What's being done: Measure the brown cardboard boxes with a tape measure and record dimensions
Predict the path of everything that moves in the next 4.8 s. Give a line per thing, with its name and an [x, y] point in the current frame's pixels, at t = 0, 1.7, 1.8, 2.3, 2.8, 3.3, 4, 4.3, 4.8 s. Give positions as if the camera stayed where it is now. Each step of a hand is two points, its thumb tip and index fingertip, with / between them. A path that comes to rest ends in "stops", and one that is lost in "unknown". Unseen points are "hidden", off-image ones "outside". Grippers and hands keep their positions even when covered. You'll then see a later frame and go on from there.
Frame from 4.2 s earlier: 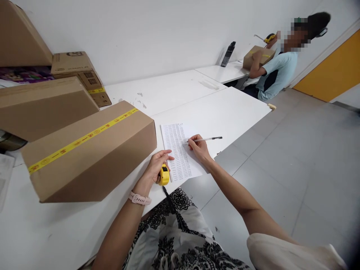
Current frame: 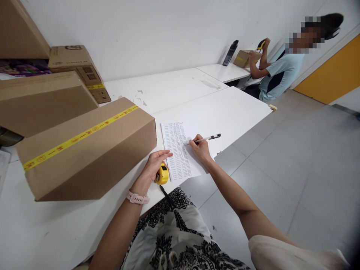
yellow tape measure: [162, 175] outside outside outside outside outside [61, 225] [57, 226] [51, 220]
brown cardboard box with yellow tape: [91, 150] [91, 150] [91, 150] [91, 150] [91, 150] [91, 150] [91, 150] [91, 150] [97, 146]
black and white pen: [204, 139] [184, 154] stops
left hand: [172, 155]/[171, 152] [147, 241]/[159, 220] [153, 250]/[159, 230] outside/[177, 257] outside [55, 237]/[56, 242] [69, 200]/[68, 187] [67, 200]/[66, 187] [64, 192]/[73, 187]
right hand: [191, 142]/[196, 145] outside outside outside outside [177, 143]/[179, 139] [161, 132]/[161, 126] [156, 134]/[156, 128] [149, 132]/[153, 130]

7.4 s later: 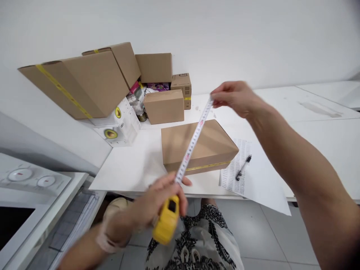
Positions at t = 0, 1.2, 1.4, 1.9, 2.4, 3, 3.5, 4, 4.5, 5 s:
yellow tape measure: [167, 220] [215, 220] [213, 213] [211, 204] [203, 194] [169, 203] [156, 164] [186, 169] [189, 159] [193, 169]
brown cardboard box with yellow tape: [197, 146] [197, 146] [197, 146] [197, 146] [197, 146] [197, 146] [198, 139] [195, 138] stops
left hand: [187, 181]/[191, 183] [209, 185]/[211, 181] [205, 180]/[203, 174] [201, 171]/[199, 171] [193, 164]/[197, 170] [163, 183]/[163, 187] [157, 144]/[152, 152] [187, 151]/[186, 151] [189, 147]/[188, 144] [192, 150]/[186, 146]
right hand: [209, 98]/[214, 96] [184, 126]/[186, 126] [184, 128]/[185, 127] [181, 129]/[185, 127] [180, 124]/[182, 122] [241, 157]/[237, 151] [227, 137]/[232, 130] [206, 113]/[196, 108] [185, 119]/[179, 117] [187, 117]/[180, 118]

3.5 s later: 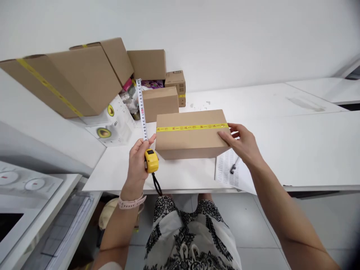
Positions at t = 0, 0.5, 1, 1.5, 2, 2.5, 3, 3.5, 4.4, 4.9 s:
yellow tape measure: [151, 160] [181, 164] [184, 155] [189, 165] [186, 167] [187, 166] [173, 193] [195, 172] [189, 156] [189, 156]
black and white pen: [235, 165] [235, 165] [235, 165] [235, 165] [235, 165] [235, 165] [235, 165] [235, 165] [261, 143] [263, 136]
white paper sheet with written measurements: [237, 170] [237, 170] [237, 170] [237, 170] [237, 170] [237, 170] [237, 170] [237, 170] [245, 153] [238, 147]
left hand: [151, 140]/[146, 148] [181, 146]/[181, 146] [183, 142]/[182, 140] [186, 145]/[181, 142] [184, 145]/[180, 141] [185, 145]/[179, 141] [189, 171]/[190, 176] [209, 172]/[203, 155] [220, 169]/[223, 157] [249, 174]/[243, 159]
right hand: [220, 131]/[225, 125] [199, 108]/[190, 104] [179, 115]/[173, 113] [181, 113]/[174, 115] [181, 113]/[173, 115] [180, 113]/[173, 115] [232, 133]/[232, 128] [203, 164]/[200, 162] [258, 144]/[255, 140] [261, 127]/[249, 132]

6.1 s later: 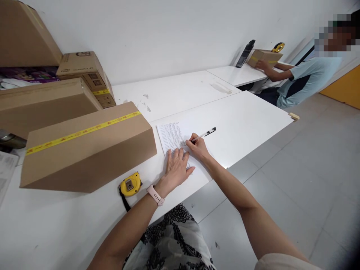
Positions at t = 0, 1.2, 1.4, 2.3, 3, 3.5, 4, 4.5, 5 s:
black and white pen: [201, 136] [200, 137] [200, 137] [201, 136] [201, 136] [201, 136] [201, 136] [187, 155] [180, 175]
left hand: [193, 166]/[187, 153] [193, 165]/[188, 153] [193, 165]/[188, 153] [193, 165]/[187, 153] [193, 166]/[188, 153] [194, 166]/[188, 153] [194, 166]/[187, 153] [184, 171]/[180, 163] [139, 190]/[132, 174]
right hand: [187, 142]/[192, 144] [187, 142]/[191, 144] [187, 142]/[192, 144] [188, 142]/[191, 143] [188, 142]/[192, 143] [189, 142]/[192, 143] [189, 142]/[193, 143] [186, 142]/[180, 142] [187, 141]/[181, 135]

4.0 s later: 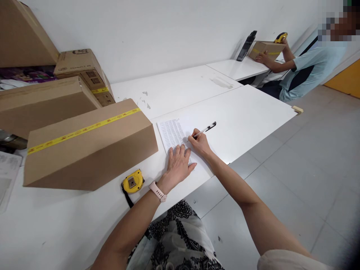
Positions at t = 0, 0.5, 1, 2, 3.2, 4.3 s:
yellow tape measure: [133, 182] [133, 182] [136, 180] [41, 263] [42, 214] [48, 209]
black and white pen: [202, 131] [189, 151] [182, 171] [182, 171] hidden hidden
left hand: [195, 162]/[189, 149] [186, 167]/[182, 160] [142, 187]/[134, 172] [65, 253]/[76, 222] [61, 199]/[68, 190] [60, 194]/[69, 187]
right hand: [190, 138]/[194, 139] [187, 138]/[182, 138] [188, 137]/[182, 132] [170, 163]/[169, 159] [152, 142]/[156, 136] [152, 142]/[156, 139]

